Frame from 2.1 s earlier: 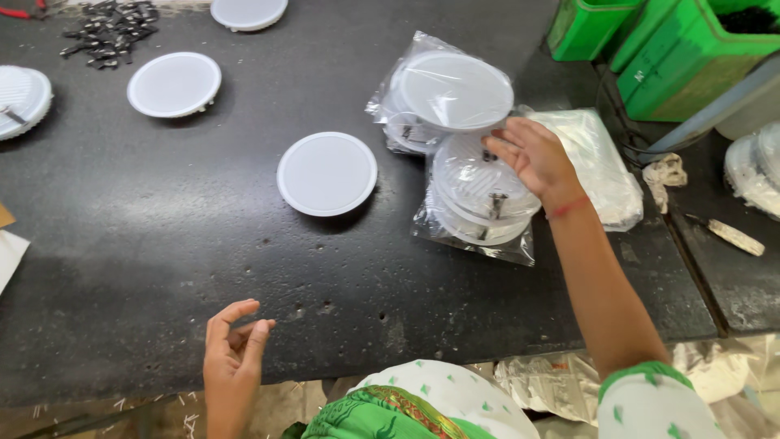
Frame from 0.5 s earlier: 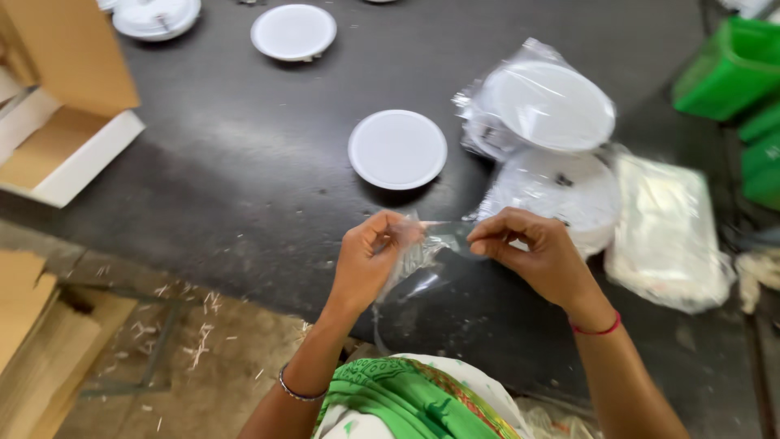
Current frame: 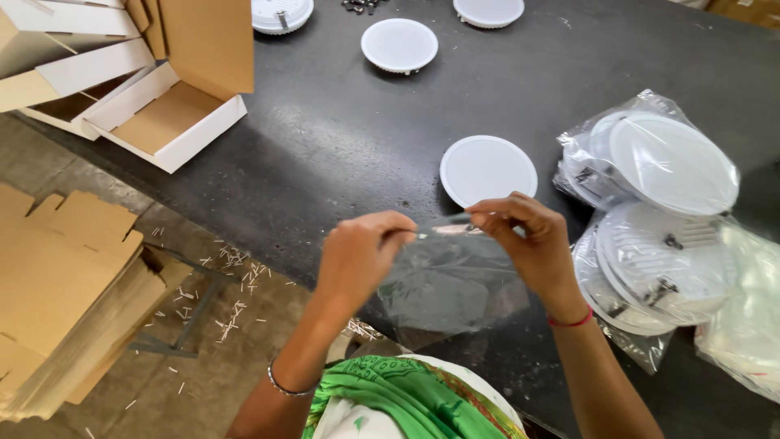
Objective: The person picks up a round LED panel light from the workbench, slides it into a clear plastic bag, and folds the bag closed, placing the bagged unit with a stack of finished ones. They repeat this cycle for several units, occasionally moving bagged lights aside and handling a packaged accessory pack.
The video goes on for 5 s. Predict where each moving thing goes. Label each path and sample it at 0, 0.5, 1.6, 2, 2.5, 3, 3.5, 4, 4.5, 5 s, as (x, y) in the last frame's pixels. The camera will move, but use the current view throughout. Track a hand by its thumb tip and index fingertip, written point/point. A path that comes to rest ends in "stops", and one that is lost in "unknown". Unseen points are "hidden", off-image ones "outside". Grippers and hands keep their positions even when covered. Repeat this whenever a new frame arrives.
round white LED panel light: (489, 173) (489, 173) (489, 173) (489, 173) (489, 173) (478, 165) (440, 258) (394, 240) (373, 246) (406, 219)
clear plastic bag: (448, 280) (378, 246) (333, 181) (356, 215) (302, 191) (302, 188) (312, 189) (307, 209) (316, 220) (400, 218)
left hand: (410, 233)/(409, 224) (314, 195)/(320, 204) (321, 245)/(342, 196) (373, 305)/(406, 266) (325, 248)/(338, 207) (333, 239)/(349, 200) (348, 245)/(363, 203) (354, 274)/(367, 224) (363, 280)/(391, 237) (385, 301)/(428, 274)
right hand: (482, 221)/(476, 208) (447, 178)/(441, 198) (414, 224)/(403, 213) (335, 248)/(333, 196) (391, 260)/(376, 243) (492, 188)/(485, 176) (485, 217)/(473, 222) (439, 235)/(426, 235) (420, 242)/(412, 239) (444, 237)/(440, 227)

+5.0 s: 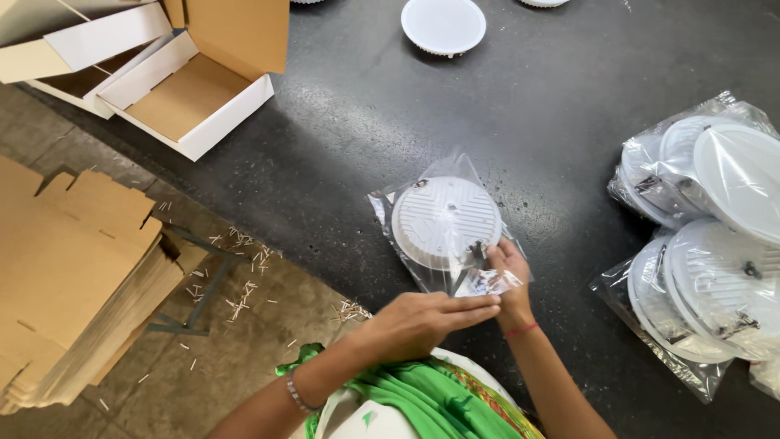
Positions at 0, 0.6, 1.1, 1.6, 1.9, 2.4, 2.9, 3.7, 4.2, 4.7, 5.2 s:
round white LED panel light: (446, 222) (440, 211) (467, 300) (459, 307) (456, 312) (456, 319) (455, 318) (677, 186) (763, 181) (762, 190) (742, 177)
clear plastic bag: (448, 227) (436, 214) (464, 274) (457, 296) (454, 302) (456, 314) (456, 311) (662, 177) (760, 182) (764, 190) (746, 179)
left hand: (439, 324)/(493, 300) (453, 257)/(468, 248) (428, 221)/(439, 240) (457, 248)/(452, 236) (461, 241)/(456, 236) (475, 279)/(482, 266) (462, 265)/(469, 258) (398, 238)/(402, 216) (400, 206)/(405, 195) (429, 38)/(408, 34) (421, 40)/(402, 20)
right hand: (491, 247)/(486, 235) (488, 241)/(481, 234) (505, 249)/(482, 249) (486, 262)/(466, 258) (472, 274)/(478, 278) (474, 258)/(467, 256) (480, 266)/(470, 262) (693, 239)/(757, 243) (741, 221)/(760, 205) (716, 217)/(737, 207) (739, 196)/(773, 174)

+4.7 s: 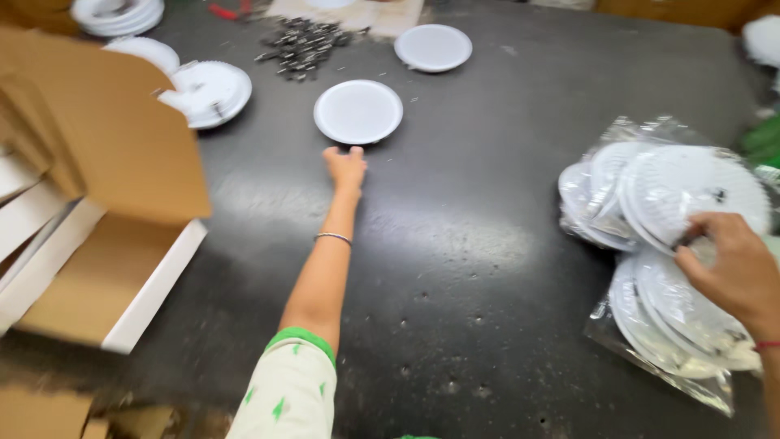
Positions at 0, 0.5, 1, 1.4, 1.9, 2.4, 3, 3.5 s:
round white LED panel light: (698, 198) (682, 198) (688, 195) stops
round white LED panel light: (358, 111) (358, 120) (415, 271) (476, 337) stops
left hand: (359, 138)/(336, 137) (349, 136)/(324, 122) (385, 296)/(371, 264) (477, 355)/(458, 307) outside outside outside outside
right hand: (682, 246)/(695, 232) (704, 239)/(725, 215) outside outside outside outside outside outside

